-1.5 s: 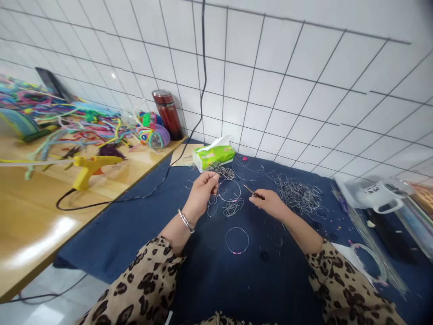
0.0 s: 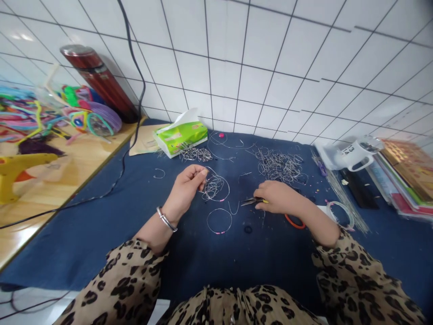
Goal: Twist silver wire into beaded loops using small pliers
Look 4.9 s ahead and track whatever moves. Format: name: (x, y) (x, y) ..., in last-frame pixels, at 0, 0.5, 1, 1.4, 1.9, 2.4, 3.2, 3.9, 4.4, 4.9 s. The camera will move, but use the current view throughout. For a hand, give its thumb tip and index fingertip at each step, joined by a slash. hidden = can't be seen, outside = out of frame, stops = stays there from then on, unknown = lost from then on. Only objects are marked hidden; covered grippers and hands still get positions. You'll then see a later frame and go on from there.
small needle-nose pliers: (256, 200) (239, 202) (248, 197) (234, 196) (243, 196) (223, 201) (246, 182) (245, 185) (249, 185) (246, 188)
silver wire loop with pink beads: (217, 188) (217, 191) (217, 198) (214, 197) (211, 196) (207, 191) (223, 201) (224, 203) (224, 205) (223, 207)
left hand: (207, 173)/(208, 174) (209, 174)/(209, 175) (213, 179)/(214, 179) (212, 180)/(213, 180) (208, 178)/(209, 179) (201, 171)/(202, 171) (218, 181)/(219, 183) (219, 183)/(221, 185) (221, 186)/(220, 189) (220, 186)/(220, 190)
right hand: (257, 207)/(258, 200) (244, 204)/(245, 201) (253, 197)/(255, 197) (240, 193)/(238, 195) (250, 194)/(249, 195) (227, 197)/(229, 200) (252, 184)/(249, 179) (251, 186)/(249, 183) (256, 187)/(252, 183) (253, 189)/(250, 187)

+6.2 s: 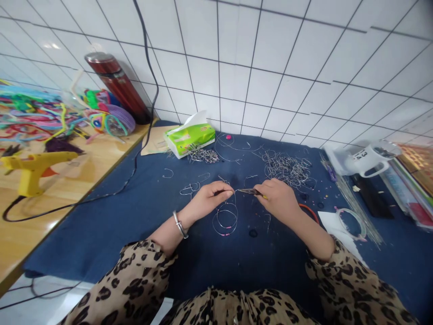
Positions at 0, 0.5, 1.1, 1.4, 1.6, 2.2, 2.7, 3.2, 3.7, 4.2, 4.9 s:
left hand: (231, 193)/(235, 194) (234, 197)/(233, 198) (225, 186)/(223, 189) (227, 187)/(225, 190) (228, 187)/(227, 190) (230, 189)/(228, 192) stops

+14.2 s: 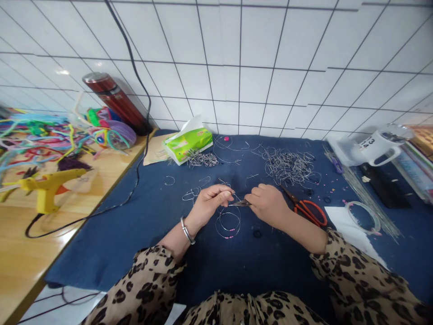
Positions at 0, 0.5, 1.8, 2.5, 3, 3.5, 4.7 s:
small needle-nose pliers: (245, 203) (244, 205) (251, 193) stops
right hand: (251, 201)/(249, 202) (250, 203)/(249, 204) (255, 194)/(255, 194) (256, 193)/(255, 192) stops

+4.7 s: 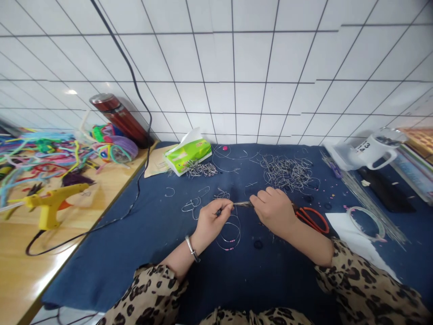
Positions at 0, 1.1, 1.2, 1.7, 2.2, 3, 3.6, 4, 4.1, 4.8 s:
small needle-nose pliers: (249, 204) (248, 203) (248, 204) (248, 204) (249, 206) (245, 212) (245, 212) (243, 214) (243, 214) (242, 218)
left hand: (230, 207)/(234, 208) (226, 208)/(231, 210) (227, 209)/(230, 211) (228, 209)/(230, 212) (232, 213)/(233, 209) (222, 204)/(224, 208) (223, 208)/(226, 206) stops
right hand: (257, 202)/(255, 202) (256, 200)/(254, 199) (256, 201)/(253, 199) (256, 202)/(254, 201) (258, 203)/(257, 205) (253, 206)/(251, 203) (240, 218)/(241, 226) (237, 220)/(240, 230) (237, 219)/(241, 229) (236, 222)/(240, 234)

